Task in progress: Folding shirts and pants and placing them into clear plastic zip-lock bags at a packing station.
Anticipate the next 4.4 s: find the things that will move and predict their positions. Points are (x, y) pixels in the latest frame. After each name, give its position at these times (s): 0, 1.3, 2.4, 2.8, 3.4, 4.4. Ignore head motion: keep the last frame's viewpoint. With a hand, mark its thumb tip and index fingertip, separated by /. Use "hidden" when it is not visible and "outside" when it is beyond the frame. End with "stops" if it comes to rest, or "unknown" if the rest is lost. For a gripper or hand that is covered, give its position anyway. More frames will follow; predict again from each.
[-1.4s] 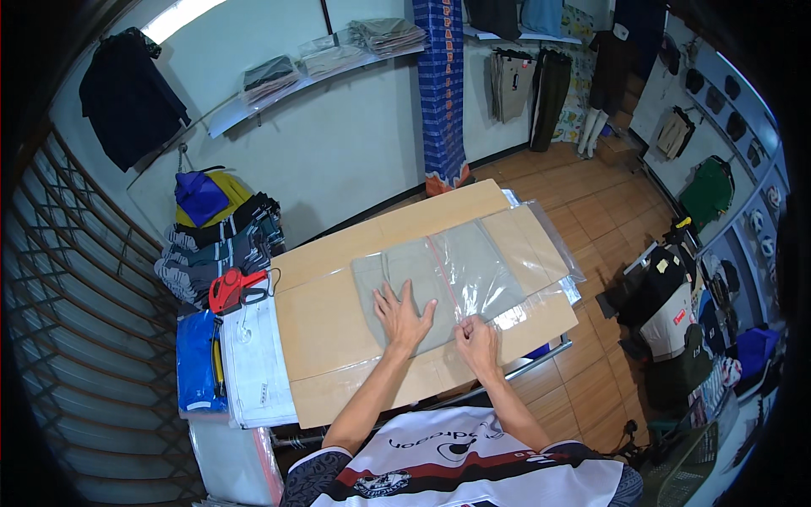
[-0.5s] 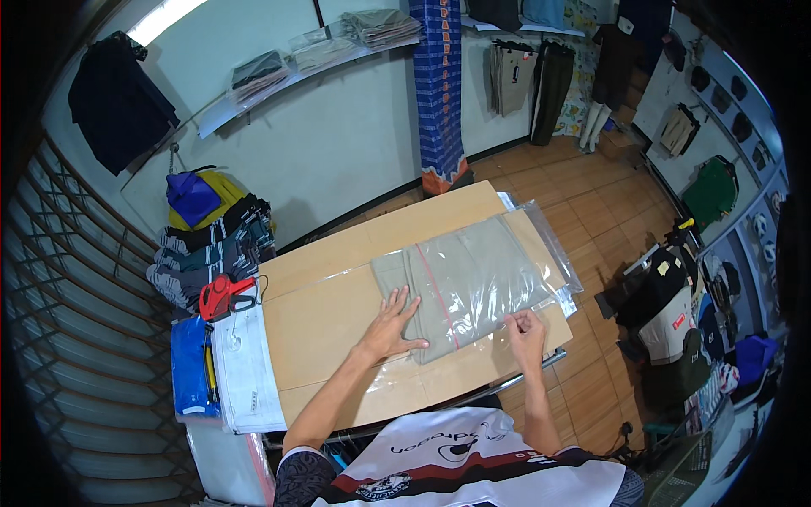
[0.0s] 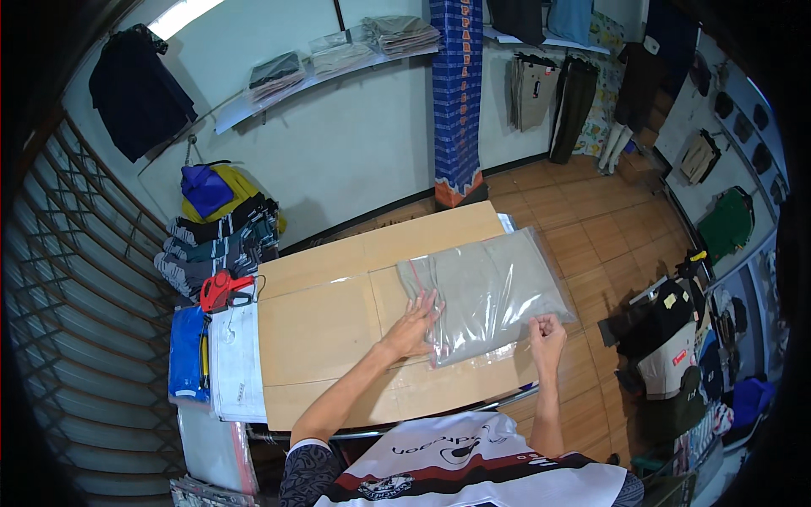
folded khaki pants: (479, 294) (485, 294) (612, 242) (566, 248) (465, 303) (467, 291)
clear zip-lock bag with red seal: (488, 294) (482, 295) (612, 242) (567, 250) (467, 310) (468, 299)
left hand: (443, 351)/(441, 303) (439, 287)/(408, 263) (427, 297)/(424, 292) (437, 318)/(422, 294) (447, 385)/(427, 361) (429, 373)/(425, 359)
right hand: (533, 319)/(534, 323) (532, 273)/(531, 272) (657, 225)/(652, 212) (628, 214)/(610, 191) (456, 253)/(452, 237) (460, 374)/(460, 350)

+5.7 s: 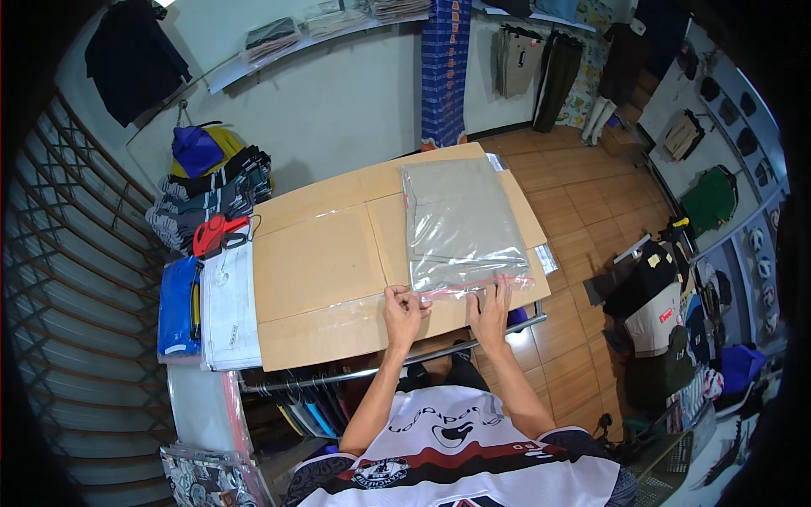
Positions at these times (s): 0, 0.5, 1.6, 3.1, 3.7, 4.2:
right hand: (473, 296)/(485, 280) (473, 295)/(477, 280) (531, 275)/(527, 284) (512, 284)/(508, 290) stops

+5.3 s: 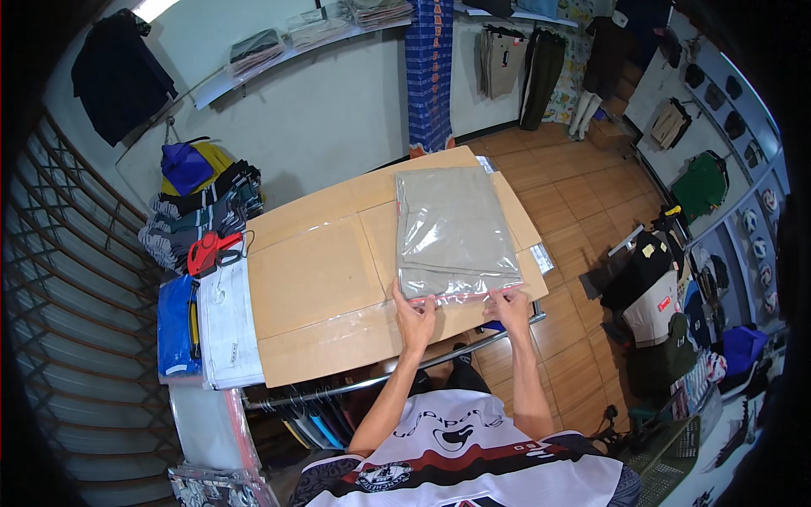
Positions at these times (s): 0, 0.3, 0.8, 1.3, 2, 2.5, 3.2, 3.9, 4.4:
folded khaki pants: (454, 227) (454, 227) (454, 227) (454, 227) (454, 227) (454, 227) (462, 231) (564, 292) (627, 282)
clear zip-lock bag with red seal: (455, 234) (455, 234) (455, 233) (456, 232) (456, 232) (455, 233) (458, 240) (546, 303) (607, 292)
left hand: (429, 296)/(396, 279) (433, 297)/(404, 275) (440, 295)/(414, 272) (444, 295)/(417, 273) (451, 296)/(427, 273) (452, 295)/(423, 273) (412, 266)/(396, 264) (525, 283)/(520, 270) (604, 268)/(603, 259)
right hand: (493, 289)/(492, 296) (493, 289)/(491, 297) (489, 289)/(488, 296) (490, 290)/(488, 296) (491, 290)/(488, 295) (491, 288)/(490, 292) (508, 283)/(508, 276) (581, 315)/(575, 310) (621, 326)/(619, 314)

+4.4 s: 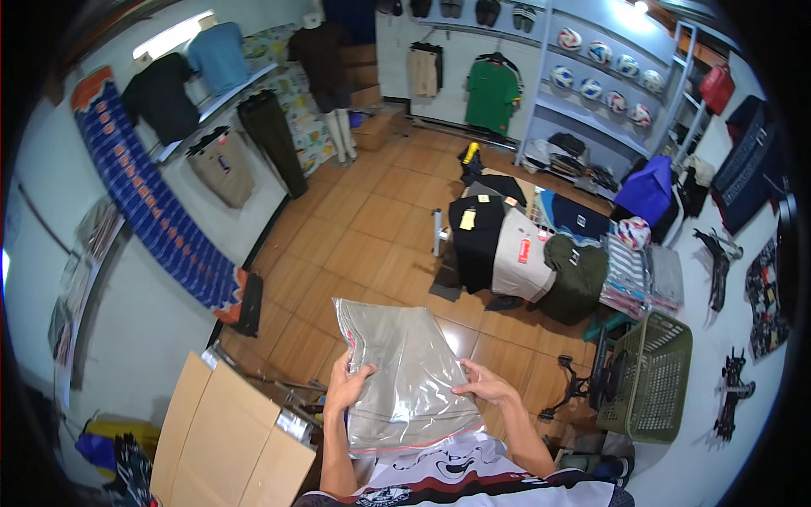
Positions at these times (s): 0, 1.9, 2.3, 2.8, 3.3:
folded khaki pants: (402, 370) (184, 261) (127, 263) (84, 281) (82, 292)
clear zip-lock bag with red seal: (403, 375) (190, 266) (131, 266) (85, 281) (83, 293)
left hand: (371, 367)/(369, 352) (182, 290)/(179, 291) (124, 292)/(121, 293) (74, 300)/(71, 305) (74, 319)/(66, 320)
right hand: (451, 387)/(447, 365) (196, 242)/(193, 245) (138, 243)/(137, 243) (91, 261)/(85, 255) (90, 283)/(87, 279)

